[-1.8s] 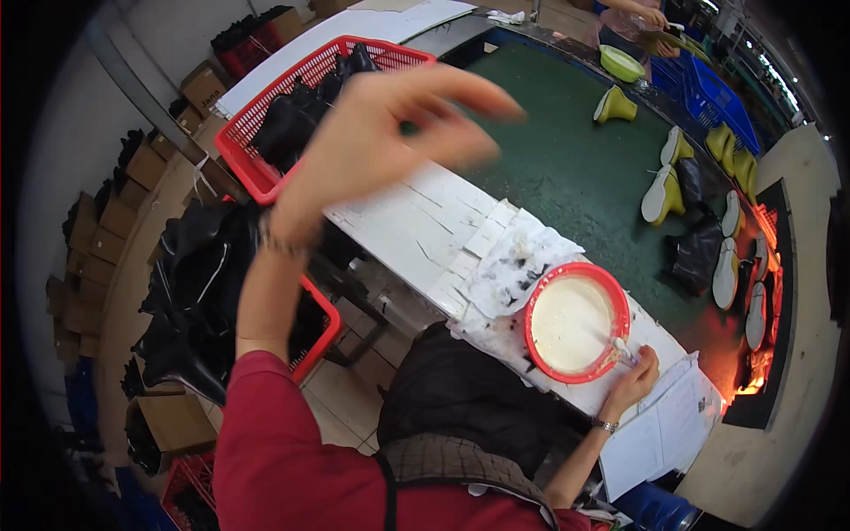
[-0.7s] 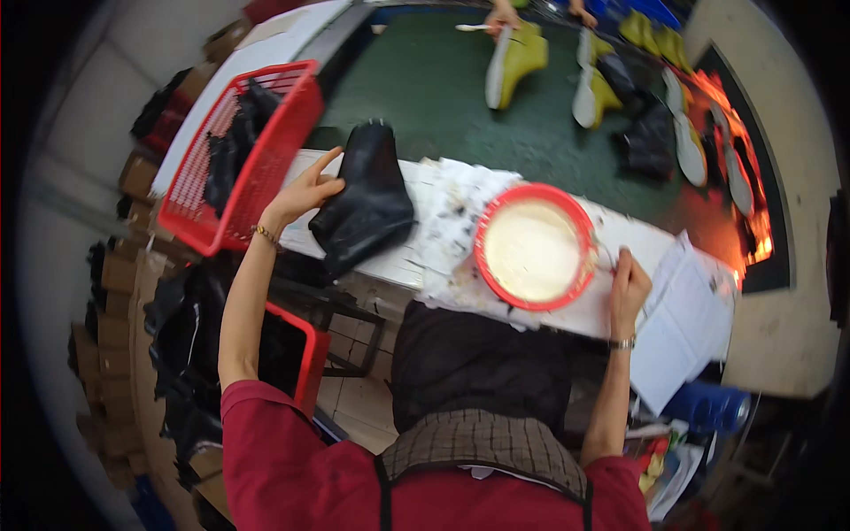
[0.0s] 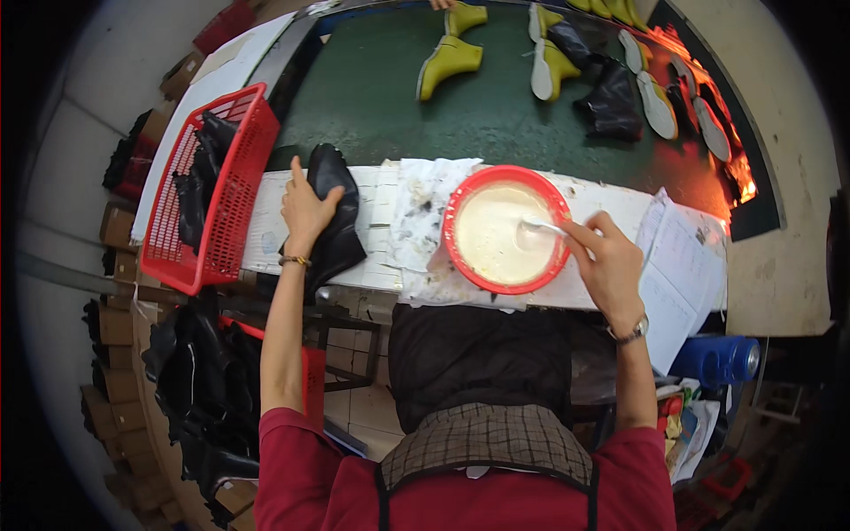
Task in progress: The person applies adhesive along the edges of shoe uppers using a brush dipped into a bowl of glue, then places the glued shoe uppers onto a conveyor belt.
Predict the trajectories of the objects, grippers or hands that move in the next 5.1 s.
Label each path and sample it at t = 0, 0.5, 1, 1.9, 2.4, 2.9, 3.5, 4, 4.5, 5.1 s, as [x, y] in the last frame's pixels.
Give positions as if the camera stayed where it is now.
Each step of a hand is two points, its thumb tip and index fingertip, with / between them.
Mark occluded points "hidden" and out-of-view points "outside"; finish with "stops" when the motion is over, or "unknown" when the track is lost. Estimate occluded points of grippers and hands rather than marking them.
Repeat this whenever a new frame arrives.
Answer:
white and purple toothbrush: [550, 230] [567, 225] [528, 202] [531, 257] [534, 231] [547, 237] [572, 239] [542, 189] [533, 229] [507, 285]
black leather shoe upper: [332, 219] [327, 226] [421, 332] [440, 332] [395, 237] [383, 220] [355, 207] [450, 239] [467, 197] [457, 172]
left hand: [338, 190]/[292, 157] [336, 179]/[297, 156] [496, 274]/[520, 309] [465, 321]/[468, 305] [372, 196]/[366, 189] [383, 295]/[348, 210] [339, 275]/[329, 226] [412, 302]/[385, 248] [436, 269]/[399, 212] [429, 219]/[407, 188]
right hand: [565, 247]/[563, 238] [584, 250]/[585, 238] [510, 268]/[507, 202] [552, 261]/[550, 243] [551, 238]/[550, 225] [561, 246]/[567, 243] [587, 250]/[588, 245] [550, 198]/[554, 193] [547, 242]/[549, 229] [530, 289]/[533, 273]

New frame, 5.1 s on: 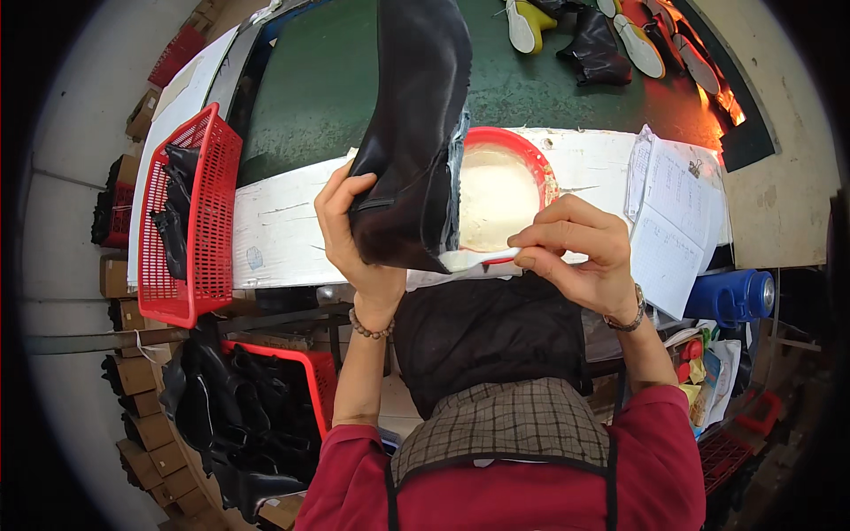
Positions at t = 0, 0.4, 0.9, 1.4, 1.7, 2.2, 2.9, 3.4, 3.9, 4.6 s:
white and purple toothbrush: [494, 256] [529, 194] [512, 168] [513, 106] [530, 101] [570, 182] [531, 174] [438, 171] [516, 73] [556, 172]
black leather shoe upper: [412, 146] [377, 207] [398, 235] [405, 189] [417, 204] [411, 241] [434, 258] [485, 279] [406, 170] [403, 54]
left hand: [399, 201]/[368, 174] [321, 274]/[314, 254] [325, 292]/[329, 257] [363, 273]/[350, 239] [365, 284]/[355, 252] [342, 296]/[335, 258] [356, 302]/[357, 280] [398, 302]/[418, 253] [362, 264]/[377, 236] [399, 90]/[392, 72]
right hand: [520, 257]/[520, 239] [546, 193]/[553, 192] [545, 170]/[538, 156] [483, 238]/[532, 112] [485, 227]/[539, 108] [580, 193]/[578, 180] [546, 182]/[544, 168] [464, 161]/[461, 149] [497, 173]/[521, 76] [547, 189]/[559, 173]

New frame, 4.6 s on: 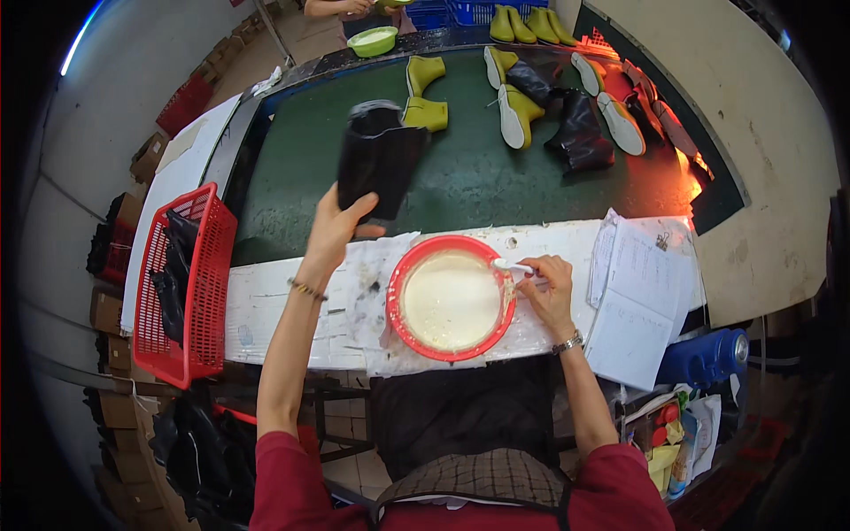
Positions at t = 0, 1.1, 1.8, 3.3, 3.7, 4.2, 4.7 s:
white and purple toothbrush: [521, 268] [558, 238] [545, 202] [439, 316] [402, 287] [490, 289] [512, 287]
black leather shoe upper: [379, 162] [471, 162] stops
black leather shoe upper: [170, 300] [168, 293] [281, 289] [328, 338] [356, 378] [317, 308] [314, 300]
left hand: [375, 197]/[370, 177] [198, 299]/[178, 299] [247, 295]/[259, 288] [321, 307]/[315, 288] [356, 347]/[358, 323] [336, 337]/[283, 281] [309, 358]/[298, 306]
right hand: [511, 285]/[524, 268] [539, 289]/[565, 225] [549, 224]/[552, 217] [457, 315]/[455, 301] [429, 282]/[423, 271] [507, 288]/[506, 281] [525, 294]/[525, 285]

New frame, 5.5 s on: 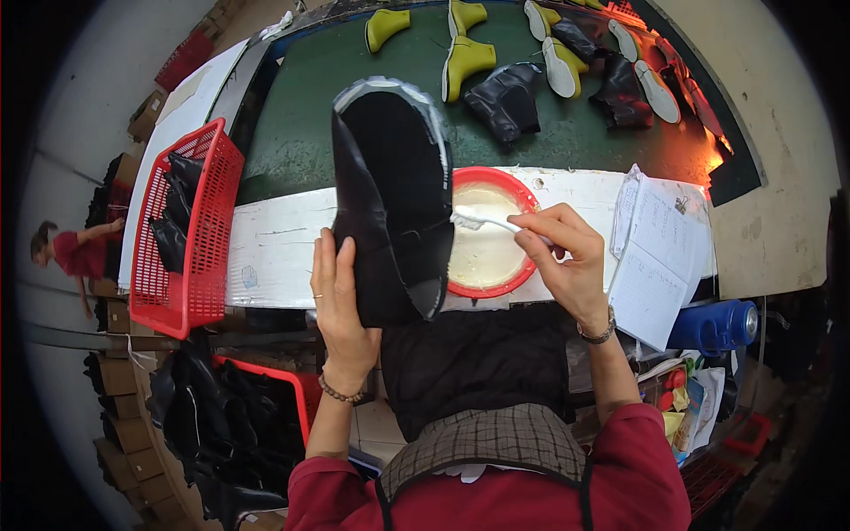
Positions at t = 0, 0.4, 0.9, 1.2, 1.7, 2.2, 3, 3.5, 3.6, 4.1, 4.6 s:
white and purple toothbrush: [502, 224] [530, 174] [518, 194] [494, 243] [490, 254] [514, 216] [469, 230] [474, 233] [476, 224] [438, 239] [550, 143]
black leather shoe upper: [392, 202] [428, 231] [415, 210] [393, 186] [386, 183] [375, 273] [415, 309] [433, 303] [434, 289] [485, 326] [387, 217]
left hand: [372, 286]/[343, 240] [396, 311]/[339, 266] [400, 289]/[329, 241] [394, 259]/[325, 221] [364, 247]/[335, 209] [305, 292]/[301, 264] [299, 286]/[305, 255] [351, 303]/[345, 253] [359, 308]/[360, 261] [398, 335]/[425, 304] [350, 296]/[369, 264]
right hand: [523, 235]/[521, 216] [540, 193]/[540, 176] [529, 215]/[531, 196] [511, 254]/[512, 234] [510, 263]/[508, 253] [534, 221]/[533, 205] [496, 232]/[490, 212] [502, 230]/[496, 214] [505, 227]/[498, 209] [477, 230]/[464, 212] [562, 165]/[555, 157]

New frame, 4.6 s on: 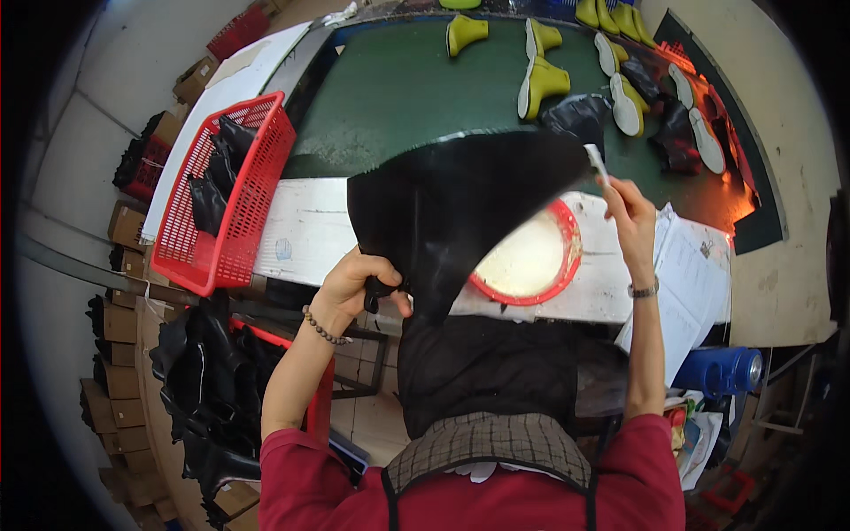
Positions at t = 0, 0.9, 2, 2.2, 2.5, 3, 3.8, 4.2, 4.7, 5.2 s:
white and purple toothbrush: [600, 169] [603, 192] [621, 193] [638, 197] [633, 196] [617, 186] [609, 200] [554, 254] [571, 245] [533, 249]
black leather shoe upper: [579, 117] [579, 117] [591, 100] [608, 109] [595, 122] [599, 130] stops
black leather shoe upper: [452, 212] [540, 30] [587, 53] stops
black leather shoe upper: [206, 204] [206, 204] [206, 204] [206, 204] [206, 204] [190, 200] [341, 236] [358, 244] [398, 289] [428, 303]
left hand: [390, 284]/[414, 256] [562, 69]/[541, 42] [577, 125]/[565, 107] [583, 126]/[585, 119] [560, 135]/[571, 108] [208, 225]/[213, 213] [343, 197]/[328, 179] [379, 230]/[342, 180] [422, 266]/[419, 248] [452, 279]/[453, 257]
right hand: [609, 192]/[602, 183] [609, 217]/[602, 217] [614, 210]/[608, 208] [622, 208]/[613, 208] [626, 207]/[617, 206] [614, 204]/[603, 210] [619, 219]/[611, 213] [567, 255]/[568, 247] [586, 259]/[586, 246] [545, 255]/[548, 240]

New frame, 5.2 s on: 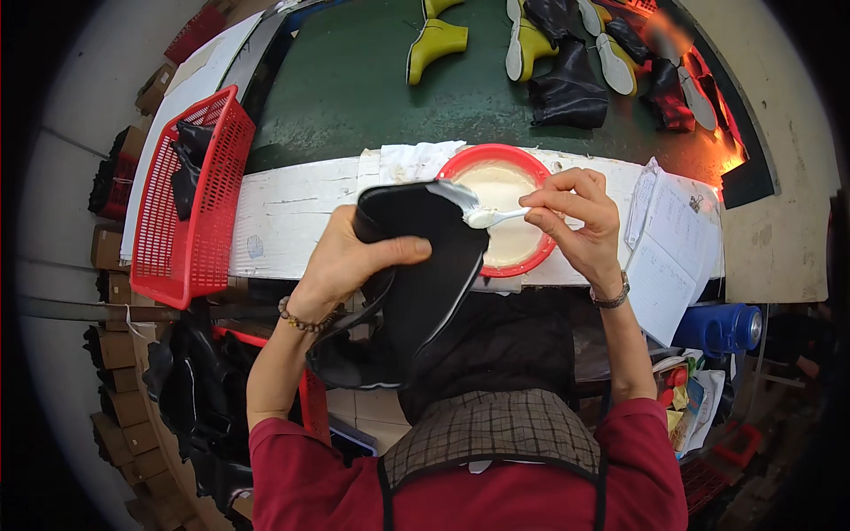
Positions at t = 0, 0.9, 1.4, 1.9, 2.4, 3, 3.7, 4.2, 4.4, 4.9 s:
white and purple toothbrush: [511, 214] [353, 227] [419, 213] [530, 207] [535, 151] [517, 190] [490, 241] [489, 231] [531, 205] [505, 198]
black leather shoe upper: [405, 281] [382, 131] [380, 135] [384, 168] [450, 192] [416, 146] [271, 139] [327, 99] [351, 156] [394, 241]
left hand: [428, 254]/[427, 230] [321, 124]/[327, 103] [376, 226]/[331, 164] [378, 242]/[331, 178] [415, 276]/[381, 199] [420, 239]/[350, 169] [374, 189]/[321, 149] [364, 179]/[303, 149] [330, 238]/[318, 206] [304, 296]/[334, 249]
right hand: [525, 219]/[527, 203] [383, 243]/[396, 228] [444, 235]/[444, 194] [549, 218]/[554, 213] [555, 172]/[557, 158] [538, 199]/[537, 182] [511, 249]/[512, 226] [512, 246]/[513, 222] [551, 208]/[552, 201] [536, 202]/[533, 184]

